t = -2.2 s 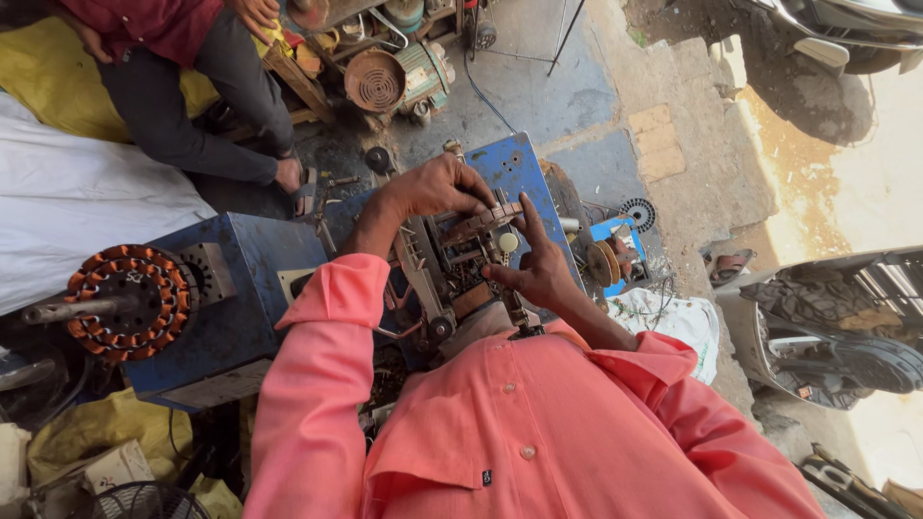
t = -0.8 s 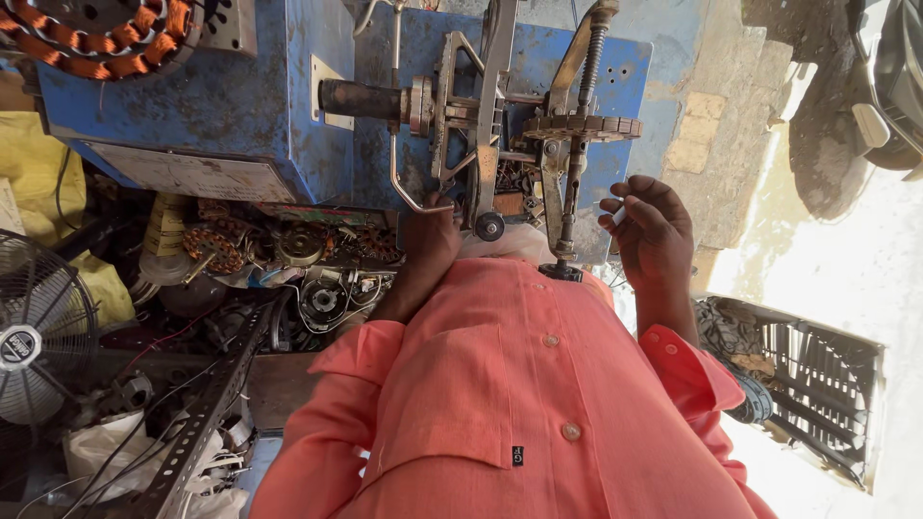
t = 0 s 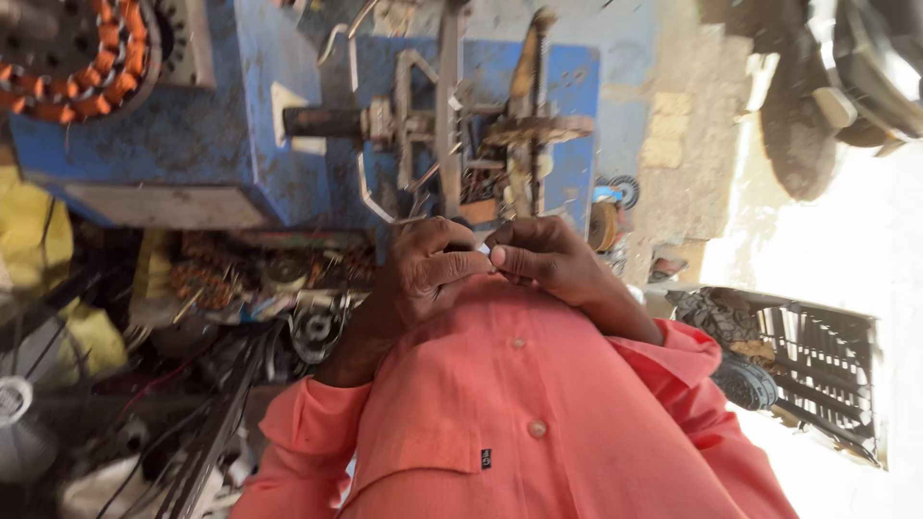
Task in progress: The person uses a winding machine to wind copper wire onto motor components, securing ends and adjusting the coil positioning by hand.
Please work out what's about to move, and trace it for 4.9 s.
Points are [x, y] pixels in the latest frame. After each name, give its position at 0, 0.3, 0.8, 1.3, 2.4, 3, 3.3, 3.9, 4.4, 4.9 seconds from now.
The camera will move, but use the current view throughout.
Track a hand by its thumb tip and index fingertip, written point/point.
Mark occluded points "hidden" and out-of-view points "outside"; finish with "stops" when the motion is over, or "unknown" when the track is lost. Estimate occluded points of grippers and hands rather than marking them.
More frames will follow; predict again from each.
slotted metal stator core: [538, 130] [538, 130] [538, 130] [538, 130] [552, 133] [564, 135] [542, 120] stops
small white insulation strip: [483, 249] [518, 212] [546, 216] [572, 197] [595, 110] hidden hidden hidden hidden hidden
small white insulation strip: hidden hidden hidden hidden hidden hidden hidden hidden [492, 226] [528, 211]
left hand: [471, 268]/[476, 259] [511, 218]/[507, 207] [541, 229]/[541, 215] [558, 213]/[563, 193] [588, 106]/[604, 98] [577, 120]/[613, 77] [427, 260]/[430, 247] [416, 229]/[413, 221] [480, 230]/[484, 225] [523, 217]/[519, 211]
right hand: [505, 254]/[495, 254] [527, 220]/[520, 215] [552, 220]/[556, 216] [576, 213]/[584, 205] [562, 200]/[639, 122] [563, 198]/[636, 128] [613, 182]/[614, 165] [591, 189]/[591, 174] [498, 248]/[496, 236] [537, 223]/[538, 215]

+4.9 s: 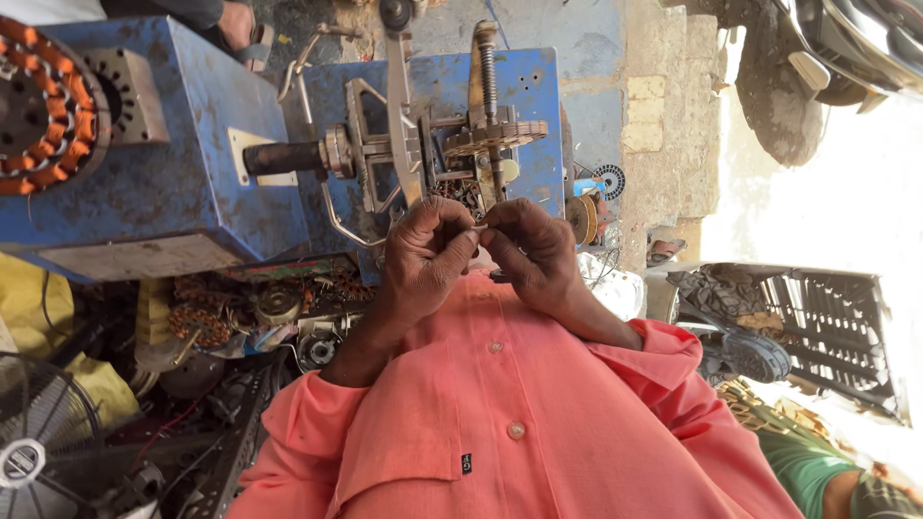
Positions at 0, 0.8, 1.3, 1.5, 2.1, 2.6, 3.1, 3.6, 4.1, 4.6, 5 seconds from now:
slotted metal stator core: [495, 138] [495, 138] [495, 127] [501, 131] [511, 129] [488, 134] stops
translucent plastic bag: [461, 255] [461, 255] [461, 255] [461, 255] [461, 255] [461, 255] [462, 261] [443, 292] [482, 285] [457, 302] [458, 305]
small white insulation strip: [480, 228] [521, 162] [539, 101] [542, 108] hidden hidden hidden hidden hidden hidden hidden
left hand: [475, 235]/[471, 229] [510, 163]/[512, 151] [519, 100]/[536, 95] [522, 105]/[537, 101] [518, 87]/[536, 76] [438, 294]/[439, 267] [431, 295]/[437, 285] [430, 328]/[434, 321] [479, 297]/[479, 295] [458, 302]/[457, 300] [465, 309]/[464, 307]
right hand: [491, 237]/[490, 230] [518, 205]/[548, 160] [520, 194]/[584, 106] [524, 195]/[585, 107] [527, 193]/[583, 115] [513, 264]/[510, 243] [487, 254]/[501, 249] [470, 331]/[471, 325] [486, 372]/[493, 357] [502, 370]/[519, 357] [496, 370]/[500, 357]

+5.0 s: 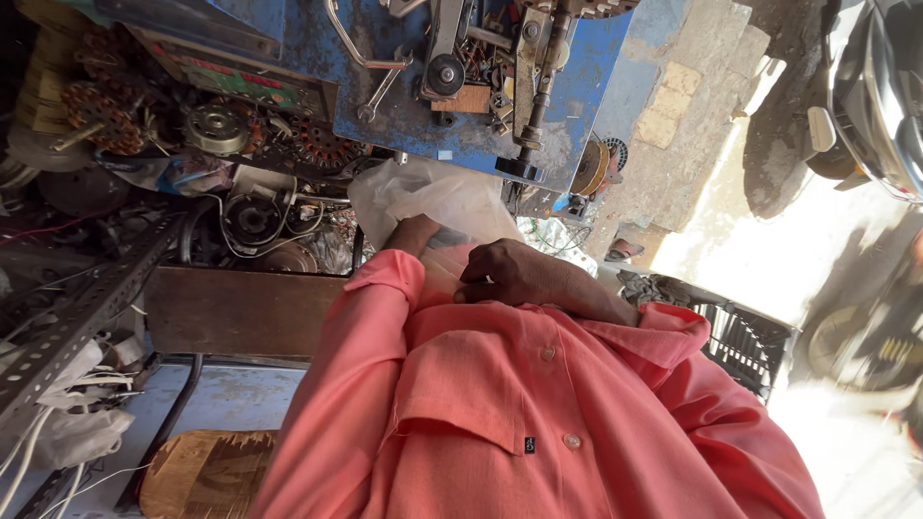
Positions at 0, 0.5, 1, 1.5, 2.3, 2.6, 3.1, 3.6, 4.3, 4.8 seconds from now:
translucent plastic bag: [436, 216] [439, 220] [438, 222] [456, 220] hidden hidden [523, 137] stops
bunch of white insulation strips: hidden hidden hidden hidden [556, 194] [576, 166] hidden hidden hidden hidden
small white insulation strip: hidden hidden hidden hidden hidden hidden [632, 64] [624, 63] [627, 72] [650, 61]
left hand: [437, 226]/[435, 225] [440, 227]/[437, 225] [448, 226]/[443, 223] [455, 236]/[449, 232] [569, 212]/[597, 168] [603, 121]/[625, 104] [620, 56]/[632, 44] [612, 57]/[638, 46] [629, 66]/[637, 55] [634, 83]/[659, 58]
right hand: [464, 299]/[472, 287] [479, 292]/[483, 288] [480, 292]/[496, 290] [506, 293]/[512, 289] [605, 132]/[544, 136] [626, 104]/[571, 99] [632, 77]/[620, 77] [615, 79]/[611, 82] [618, 93]/[622, 88] [638, 101]/[658, 74]

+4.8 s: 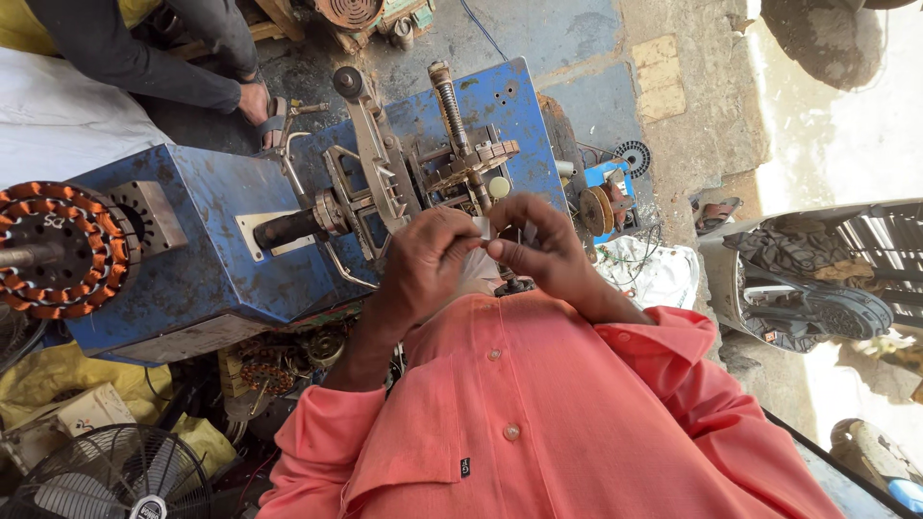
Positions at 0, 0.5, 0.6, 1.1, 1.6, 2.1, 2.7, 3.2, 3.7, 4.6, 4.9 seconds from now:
bunch of white insulation strips: hidden hidden hidden hidden hidden hidden [527, 208] [518, 241] hidden hidden hidden
small white insulation strip: [482, 228] [484, 216] [483, 213] [437, 154] [478, 143] [472, 154] hidden hidden hidden hidden hidden
small white insulation strip: hidden hidden hidden hidden hidden hidden hidden hidden [497, 215] [488, 225] [441, 147]
left hand: [481, 244]/[478, 233] [480, 228]/[478, 205] [479, 224]/[478, 203] [438, 158]/[436, 150] [468, 148]/[477, 142] [463, 153]/[471, 148] [480, 173]/[484, 150] [508, 229]/[508, 215] [490, 225]/[488, 214] [482, 233]/[484, 216] [434, 147]/[437, 135]
right hand: [495, 246]/[496, 225] [493, 224]/[493, 221] [492, 225]/[494, 221] [501, 189]/[517, 139] [501, 191]/[515, 138] [499, 199]/[515, 142] [557, 169]/[508, 164] [538, 193]/[486, 196] [507, 223]/[507, 218] [495, 233]/[502, 220] [479, 218]/[521, 126]

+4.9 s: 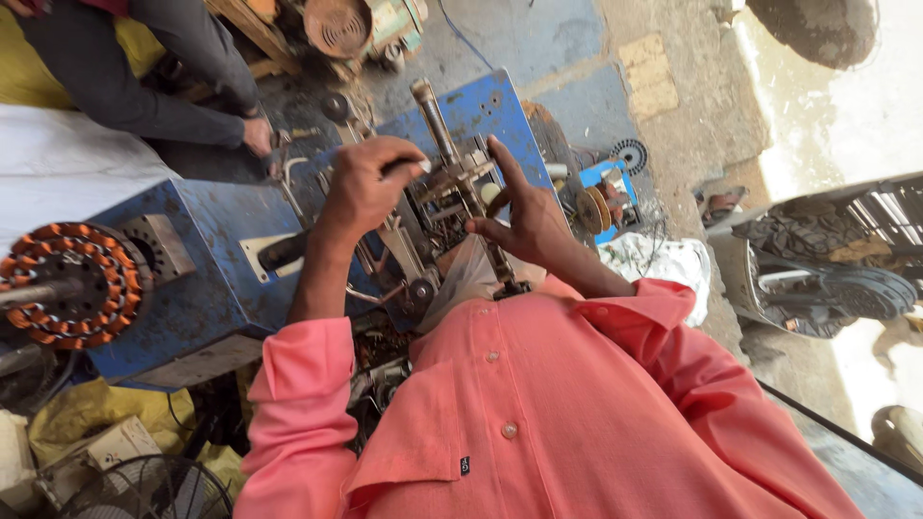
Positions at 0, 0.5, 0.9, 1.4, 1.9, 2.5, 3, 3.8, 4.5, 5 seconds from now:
bunch of white insulation strips: hidden hidden hidden [512, 215] [499, 249] hidden hidden hidden hidden hidden
small white insulation strip: [425, 166] [443, 163] [455, 162] hidden hidden hidden hidden hidden hidden hidden
small white insulation strip: hidden hidden hidden hidden hidden hidden [477, 236] [480, 233] [425, 166] [466, 165]
left hand: [420, 166]/[421, 154] [439, 169]/[455, 159] [443, 163]/[452, 158] [443, 173]/[446, 146] [486, 241]/[483, 228] [499, 260]/[493, 251] [469, 249]/[463, 239] [479, 261]/[476, 243] [425, 172]/[427, 165] [447, 170]/[463, 160]
right hand: [470, 230]/[502, 139] [474, 222]/[506, 139] [473, 220]/[503, 140] [510, 180]/[494, 163] [524, 187]/[462, 204] [532, 185]/[467, 216] [486, 239]/[484, 239] [492, 231]/[495, 225] [483, 218]/[498, 165] [472, 231]/[510, 150]

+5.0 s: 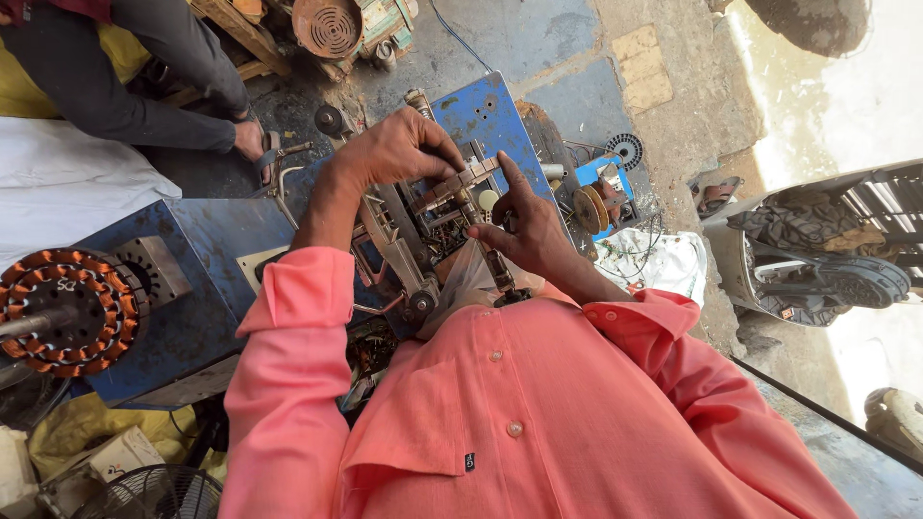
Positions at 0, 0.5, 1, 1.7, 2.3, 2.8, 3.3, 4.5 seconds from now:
left hand: [445, 175]/[462, 165] [447, 165]/[455, 155] [447, 182]/[446, 134] [477, 223]/[476, 190] [475, 240]/[476, 230] [486, 268]/[482, 251] [469, 249]/[467, 233] [476, 250]/[475, 224]
right hand: [472, 236]/[508, 153] [472, 234]/[507, 151] [501, 210]/[509, 164] [521, 219]/[506, 191] [494, 242]/[492, 232] [500, 238]/[502, 231] [480, 244]/[486, 237] [486, 231]/[486, 230]

